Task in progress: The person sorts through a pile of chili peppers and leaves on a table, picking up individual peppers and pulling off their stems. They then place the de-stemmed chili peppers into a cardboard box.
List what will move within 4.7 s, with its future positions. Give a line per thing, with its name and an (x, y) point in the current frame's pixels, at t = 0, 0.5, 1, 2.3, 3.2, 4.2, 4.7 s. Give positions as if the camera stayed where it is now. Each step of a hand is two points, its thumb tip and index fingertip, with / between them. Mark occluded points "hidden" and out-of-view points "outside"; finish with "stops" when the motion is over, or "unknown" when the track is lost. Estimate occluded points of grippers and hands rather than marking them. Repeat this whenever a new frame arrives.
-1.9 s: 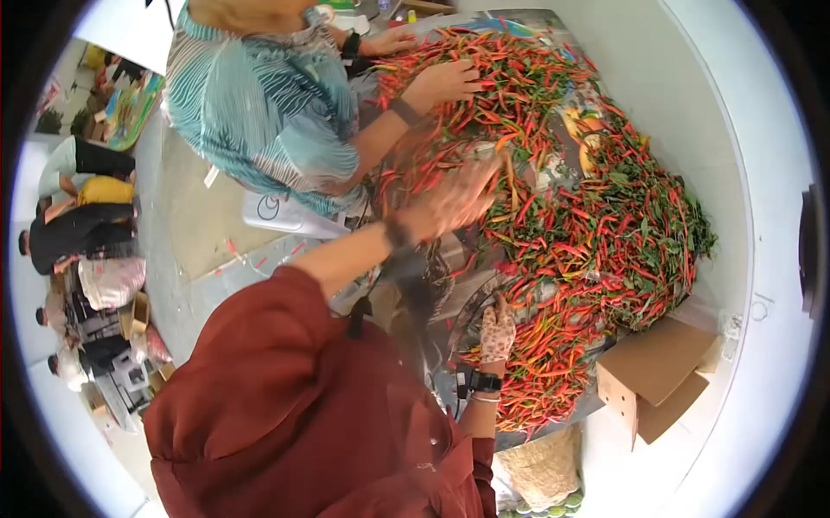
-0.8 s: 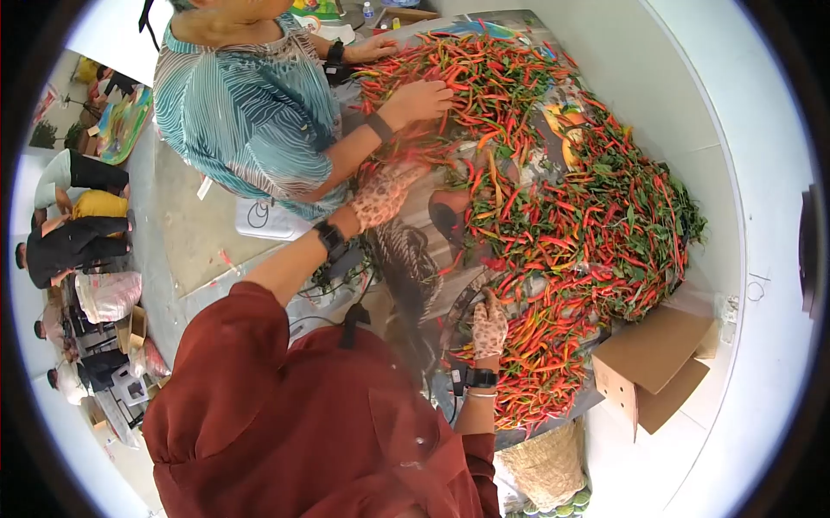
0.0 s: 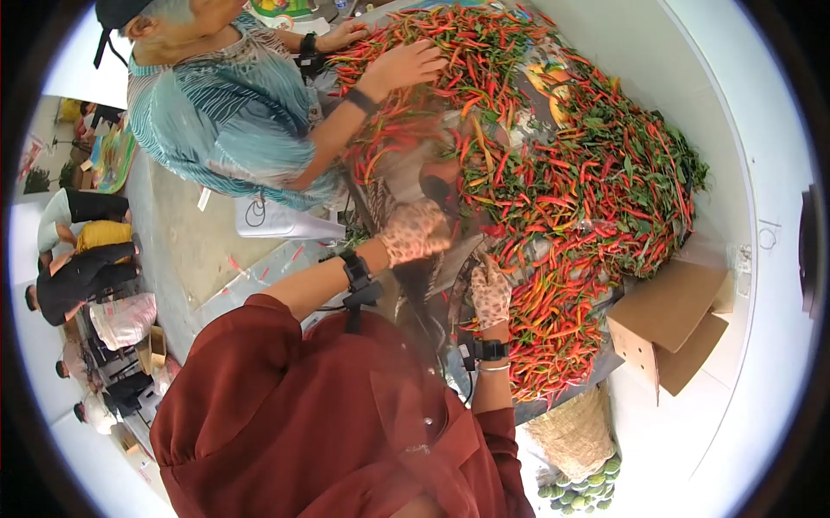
red chili pepper: hidden hidden (499, 233) (488, 249) (487, 248) (491, 250) (513, 241)
left hand: (440, 239)/(442, 214) (417, 202)/(426, 189) (473, 242)/(493, 221) (473, 258)/(488, 245) (471, 234)/(480, 221) (455, 230)/(461, 221) (458, 226)/(466, 215)
right hand: (479, 271)/(485, 256) (486, 289)/(492, 276) (488, 276)/(496, 259) (510, 252)/(523, 238) (506, 245)/(513, 232) (508, 247)/(513, 238) (513, 248)/(519, 239)

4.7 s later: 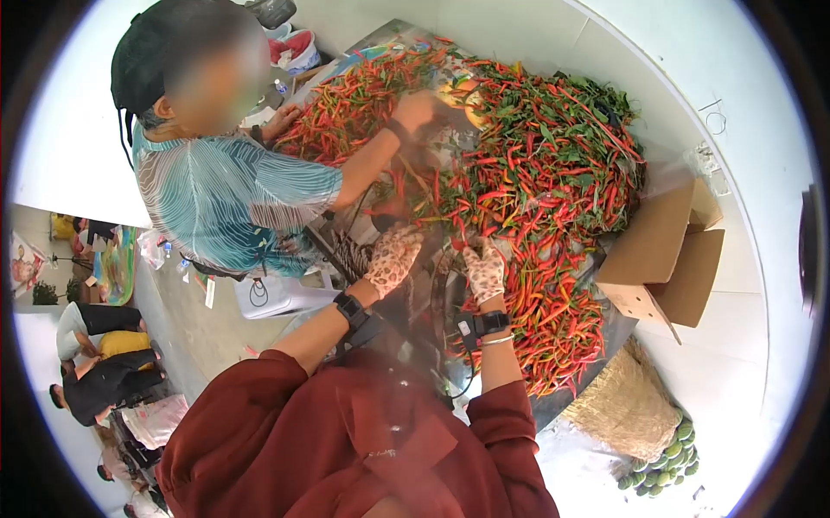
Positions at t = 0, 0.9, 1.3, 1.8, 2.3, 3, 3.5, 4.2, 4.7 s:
left hand: (412, 248)/(418, 237) (432, 267)/(435, 252) (448, 275)/(450, 263) (454, 286)/(458, 272) (437, 277)/(447, 270) (447, 265)/(460, 248) (430, 274)/(439, 264) (378, 273)/(382, 255) (369, 285)/(377, 273)
right hand: (467, 250)/(471, 240) (493, 269)/(485, 265) (493, 278)/(486, 269) (488, 281)/(485, 270) (492, 288)/(503, 270) (502, 294)/(511, 279) (467, 291)/(472, 281) stops

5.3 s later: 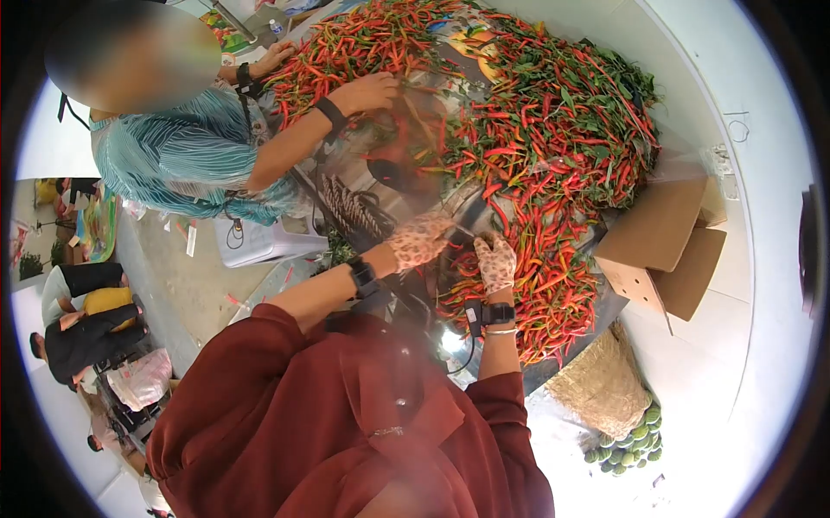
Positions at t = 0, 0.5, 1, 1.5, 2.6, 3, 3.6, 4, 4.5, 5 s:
red-orange chili pepper: hidden hidden hidden hidden (417, 214) (418, 214) (411, 196) (424, 197) (433, 223) (469, 256)
left hand: (444, 241)/(450, 223) (450, 230)/(452, 226) (327, 244)/(334, 237) (446, 189)/(454, 152) (382, 193)/(393, 182) (408, 223)/(406, 205) (397, 204)/(398, 195) (400, 212)/(403, 197) (399, 216)/(420, 212) (446, 256)/(449, 248)
right hand: (480, 239)/(485, 236) (480, 239)/(488, 229) (481, 239)/(489, 228) (481, 240)/(485, 231) (482, 239)/(485, 232) (469, 224)/(477, 219) (499, 243)/(496, 239) (530, 280)/(525, 273) (550, 365)/(548, 363) (545, 331)/(551, 320)

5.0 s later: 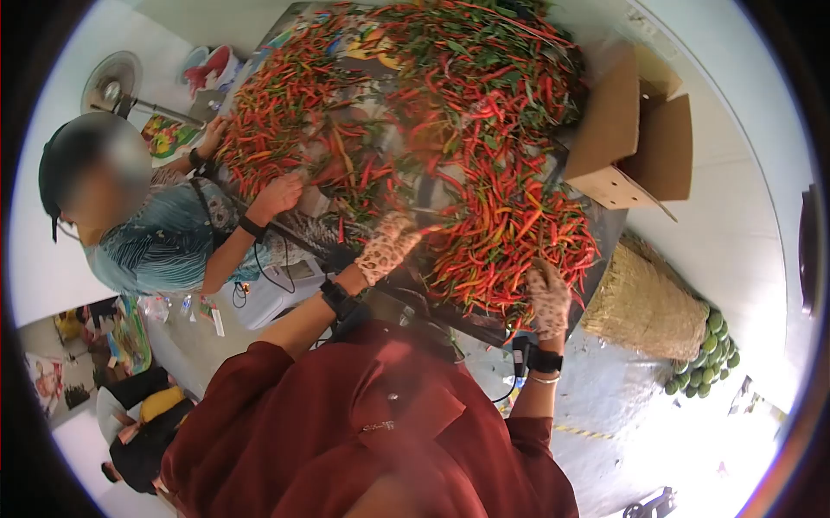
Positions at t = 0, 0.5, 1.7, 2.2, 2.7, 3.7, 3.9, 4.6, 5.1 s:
red-orange chili pepper: (429, 231) (410, 236) hidden hidden hidden hidden hidden hidden hidden
red chili pepper: hidden hidden (397, 220) (409, 240) (424, 216) hidden hidden hidden hidden
left hand: (411, 240)/(412, 232) (406, 250)/(405, 243) (382, 225)/(378, 200) (388, 229)/(396, 205) (372, 244)/(380, 234) (389, 223)/(395, 201) (391, 218)/(399, 196) (395, 234)/(408, 215) (371, 251)/(382, 235)
right hand: (535, 274)/(538, 260) (428, 238)/(424, 212) (413, 228)/(417, 223) (413, 243)/(421, 227) (420, 225)/(427, 217) (419, 209)/(422, 205) (449, 206)/(450, 201) (487, 215)/(490, 207) (399, 180)/(402, 171)

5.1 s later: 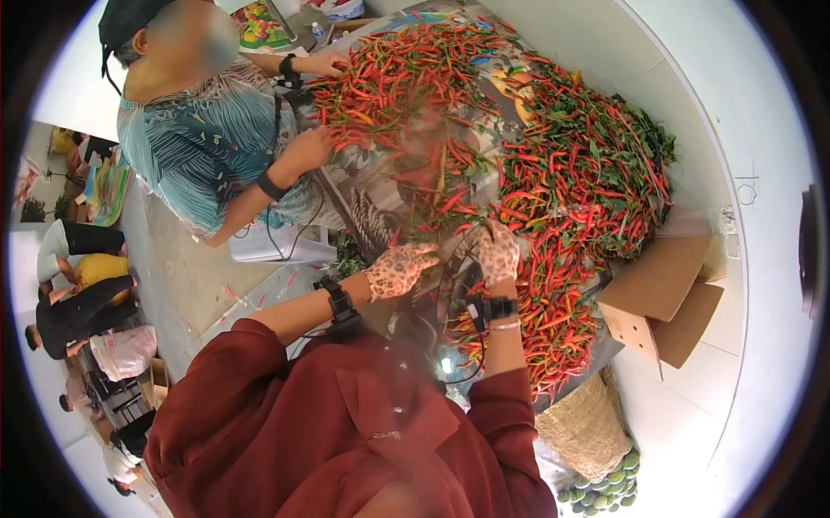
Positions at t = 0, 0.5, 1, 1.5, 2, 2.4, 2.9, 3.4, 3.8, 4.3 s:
red chili pepper: (464, 227) (463, 228) (469, 246) hidden hidden hidden hidden hidden hidden hidden
left hand: (418, 273)/(435, 265) (433, 226)/(447, 213) (429, 235)/(444, 225) (419, 260)/(432, 256) (404, 234)/(411, 229) (405, 235)/(416, 223) (419, 262)/(425, 256) (425, 196)/(420, 179) (417, 201)/(414, 179) (414, 194)/(413, 186)
right hand: (484, 230)/(487, 222) (469, 240)/(480, 222) (476, 253)/(486, 241) (463, 222)/(466, 210) (542, 288)/(551, 280) (493, 278)/(498, 268) (437, 265)/(440, 257) (461, 238)/(474, 229) (471, 239)/(479, 235) (477, 249)/(477, 242)

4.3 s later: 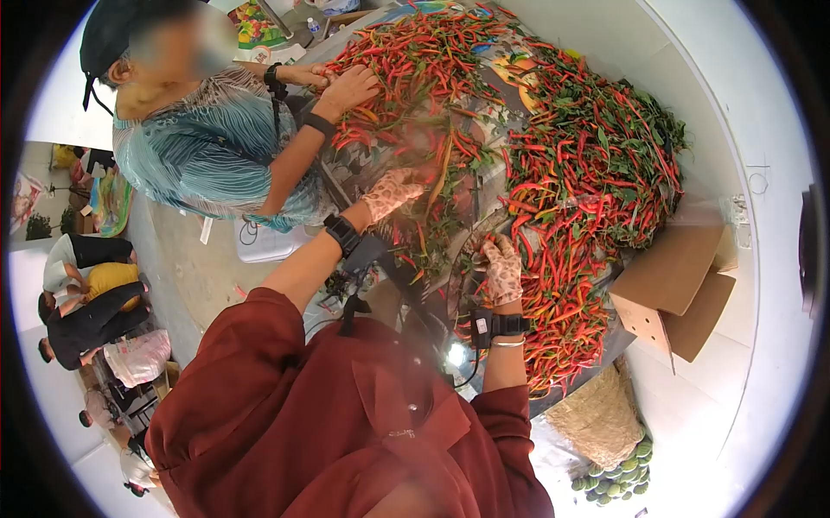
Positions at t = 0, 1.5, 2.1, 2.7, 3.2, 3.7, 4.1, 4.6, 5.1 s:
left hand: (419, 189)/(418, 181) (448, 237)/(453, 233) (408, 252)/(417, 242) (382, 249)/(390, 239) (391, 229)/(397, 224) (424, 201)/(427, 187) (426, 220)/(430, 205) (459, 253)/(475, 232) (417, 215)/(422, 203)
right hand: (485, 243)/(485, 237) (458, 252)/(459, 244) (552, 289)/(565, 281) (425, 246)/(432, 233) (448, 248)/(452, 242) (458, 250)/(461, 245) (453, 245)/(456, 237) (488, 256)/(486, 246) (560, 281)/(579, 268)

